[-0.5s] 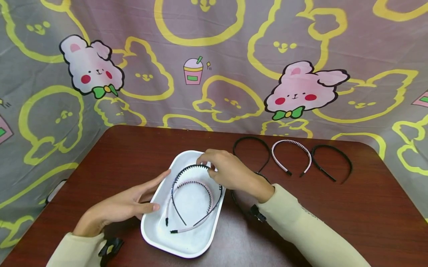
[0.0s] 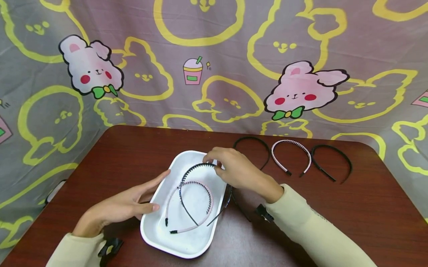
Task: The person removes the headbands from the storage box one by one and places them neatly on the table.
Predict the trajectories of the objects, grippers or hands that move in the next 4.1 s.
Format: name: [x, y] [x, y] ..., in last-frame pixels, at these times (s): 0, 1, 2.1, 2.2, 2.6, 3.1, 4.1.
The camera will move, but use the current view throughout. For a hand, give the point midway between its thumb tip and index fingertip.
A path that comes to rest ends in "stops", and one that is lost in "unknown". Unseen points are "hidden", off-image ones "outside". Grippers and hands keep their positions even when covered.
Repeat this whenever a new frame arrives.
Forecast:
black headband with blue pattern: [206, 193] [243, 194] [287, 201] [290, 201] [296, 201] stops
right hand: [209, 165] [244, 166] [285, 175] [287, 175] [294, 175] stops

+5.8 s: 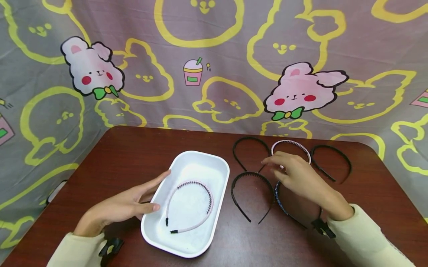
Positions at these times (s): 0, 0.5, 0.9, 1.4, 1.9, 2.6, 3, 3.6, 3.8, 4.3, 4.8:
right hand: [269, 168] [250, 171] [237, 172] [225, 174] [208, 180] [201, 182] [199, 183] [197, 184] [196, 185] [200, 188] [201, 187]

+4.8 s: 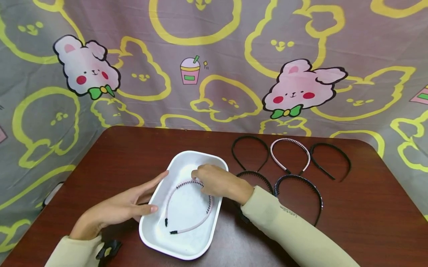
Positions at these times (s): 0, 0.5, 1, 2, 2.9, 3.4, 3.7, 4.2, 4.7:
pale pink headband with black tips: [189, 207] [189, 206] [189, 207] [190, 207] [191, 206] [192, 201] [195, 196] [213, 192] [238, 192]
right hand: [200, 187] [201, 187] [199, 185] [196, 181] [196, 180] [194, 174] [198, 168] [214, 162] [237, 163]

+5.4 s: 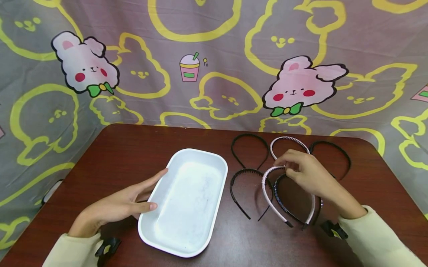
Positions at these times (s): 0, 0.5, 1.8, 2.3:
pale pink headband with black tips: [288, 195] [321, 199] [348, 205] [347, 206]
right hand: [282, 169] [312, 173] [338, 179] [337, 180]

